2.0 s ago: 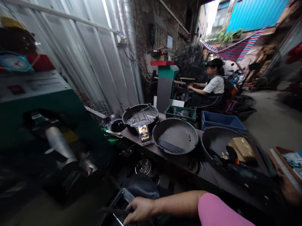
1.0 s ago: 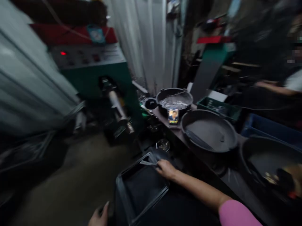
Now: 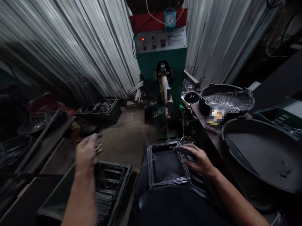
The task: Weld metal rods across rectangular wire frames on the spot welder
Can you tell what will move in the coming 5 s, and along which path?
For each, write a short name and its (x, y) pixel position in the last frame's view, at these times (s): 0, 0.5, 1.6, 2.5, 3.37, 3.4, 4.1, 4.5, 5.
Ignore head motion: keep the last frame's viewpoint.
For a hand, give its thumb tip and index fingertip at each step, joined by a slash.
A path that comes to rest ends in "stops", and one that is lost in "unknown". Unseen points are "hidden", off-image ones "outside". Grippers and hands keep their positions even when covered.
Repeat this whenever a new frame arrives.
bunch of thin metal rods: (182, 149) (168, 158) (172, 145) (174, 142) (181, 116) (181, 115) (195, 119) (198, 144) (197, 139)
rectangular wire frame: (124, 157) (178, 139) (185, 135) (185, 133) (175, 109) (175, 109) (174, 107) (171, 108) (169, 108)
left hand: (100, 134)/(103, 138) (160, 120)/(160, 124) (171, 124)/(168, 119) (172, 130)/(172, 132) (167, 108)/(165, 110) (167, 108)/(165, 110) (167, 105)/(165, 107) (164, 105)/(162, 108) (163, 106)/(160, 109)
right hand: (183, 161)/(180, 147) (173, 162)/(165, 150) (173, 155)/(168, 146) (173, 154)/(170, 146) (183, 120)/(185, 120) (183, 119)/(185, 119) (191, 121)/(193, 120) (196, 140)/(195, 141) (196, 137)/(194, 135)

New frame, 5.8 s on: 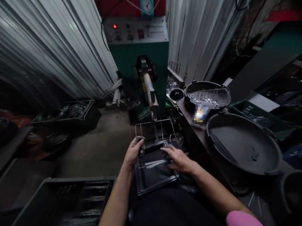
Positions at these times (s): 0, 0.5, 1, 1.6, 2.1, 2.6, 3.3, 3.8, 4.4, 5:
bunch of thin metal rods: (163, 162) (162, 162) (166, 154) (165, 135) (165, 118) (186, 136) (185, 139) (182, 135) (158, 161) (156, 158)
rectangular wire frame: (157, 143) (160, 144) (161, 140) (155, 124) (152, 111) (151, 125) (145, 143) (145, 143) (147, 145) (147, 144)
left hand: (144, 140)/(144, 140) (146, 141)/(147, 141) (147, 136)/(147, 137) (144, 122)/(144, 123) (143, 109)/(140, 111) (142, 122)/(140, 123) (136, 140)/(134, 139) (133, 139)/(132, 139) (133, 141)/(134, 141) (133, 140)/(134, 141)
right hand: (168, 164)/(162, 148) (166, 166)/(158, 153) (164, 159)/(158, 149) (168, 138)/(166, 134) (165, 118)/(165, 117) (182, 138)/(182, 138) (183, 139)/(181, 137) (179, 141)/(176, 138) (166, 164)/(159, 153) (166, 161)/(160, 154)

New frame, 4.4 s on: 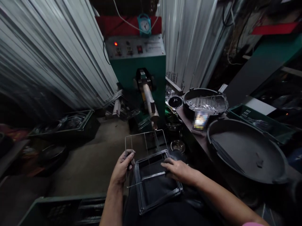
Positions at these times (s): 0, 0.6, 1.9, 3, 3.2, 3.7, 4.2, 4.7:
bunch of thin metal rods: (159, 174) (158, 171) (163, 121) (167, 124) (175, 131) (173, 146) (178, 153) (183, 151)
rectangular wire frame: (148, 157) (148, 156) (144, 128) (149, 131) hidden hidden hidden hidden
rectangular wire frame: hidden hidden hidden hidden hidden (161, 180) (160, 187) (159, 186)
left hand: (134, 153)/(134, 153) (134, 152)/(134, 152) (133, 126)/(132, 127) (140, 129)/(140, 130) unknown
right hand: (169, 176)/(160, 165) (169, 173)/(161, 165) (156, 123)/(157, 123) (165, 124)/(166, 124) (173, 134)/(174, 135) (173, 148)/(173, 148) (177, 157)/(177, 156) (182, 154)/(180, 153)

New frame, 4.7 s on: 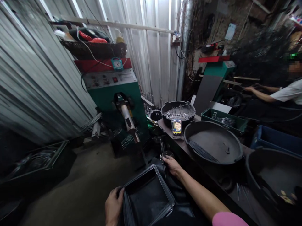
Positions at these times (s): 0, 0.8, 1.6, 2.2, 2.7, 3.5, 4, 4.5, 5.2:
bunch of thin metal rods: (163, 154) (150, 165) (146, 180) (143, 172) (140, 176) (143, 137) (144, 137) (151, 137) (165, 148)
rectangular wire frame: (147, 198) (139, 189) (154, 158) (153, 152) (153, 151) (139, 130) (139, 129) (139, 129) (138, 154)
left hand: (124, 189)/(124, 188) (119, 168)/(120, 173) (137, 153)/(135, 151) (138, 150)/(135, 146) (139, 152)/(140, 152) (131, 130)/(129, 133) (131, 129)/(129, 132) (131, 129)/(130, 132) (125, 153)/(125, 153)
right hand: (162, 158)/(161, 158) (154, 174)/(149, 167) (150, 187)/(140, 178) (147, 178)/(140, 169) (145, 178)/(140, 170) (145, 137)/(145, 137) (145, 137)/(146, 136) (151, 140)/(151, 137) (164, 149)/(162, 148)

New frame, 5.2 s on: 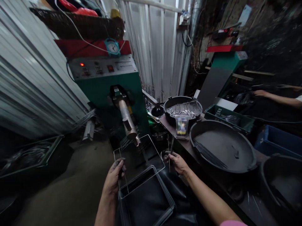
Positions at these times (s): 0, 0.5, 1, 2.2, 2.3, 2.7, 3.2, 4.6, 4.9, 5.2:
bunch of thin metal rods: (170, 154) (165, 162) (145, 203) (147, 185) (148, 176) (145, 144) (144, 139) (165, 159) (162, 157) (150, 187)
rectangular wire frame: (139, 162) (133, 176) (140, 177) (141, 165) (140, 163) (132, 142) (129, 137) hidden (125, 183) (123, 182)
left hand: (124, 161)/(124, 160) (116, 175)/(117, 173) (122, 174)/(124, 173) (127, 166)/(128, 165) (125, 163)/(126, 162) (119, 141)/(119, 141) (117, 135)/(117, 137) unknown
right hand: (169, 155)/(166, 153) (163, 168)/(160, 162) (154, 197)/(143, 187) (153, 191)/(144, 179) (153, 188)/(145, 174) (149, 147)/(151, 146) (145, 139)/(146, 139) (164, 161)/(163, 159) (163, 161)/(160, 158) (156, 193)/(148, 178)

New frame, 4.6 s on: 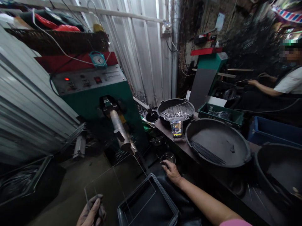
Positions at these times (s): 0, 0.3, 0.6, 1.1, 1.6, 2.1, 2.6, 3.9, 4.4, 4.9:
bunch of thin metal rods: (163, 164) (160, 163) (150, 197) (154, 196) (157, 194) (158, 189) (148, 163) hidden hidden (152, 146)
rectangular wire frame: hidden (123, 198) (120, 197) (124, 199) (127, 196) (128, 192) (123, 179) (116, 154) (115, 155) hidden
right hand: (163, 167)/(161, 164) (161, 167)/(158, 164) (156, 202)/(147, 187) (156, 205)/(142, 192) (157, 206)/(144, 194) (157, 199)/(145, 190) (145, 162)/(145, 156) (127, 146)/(129, 146) (128, 143)/(129, 145) (151, 150)/(151, 149)

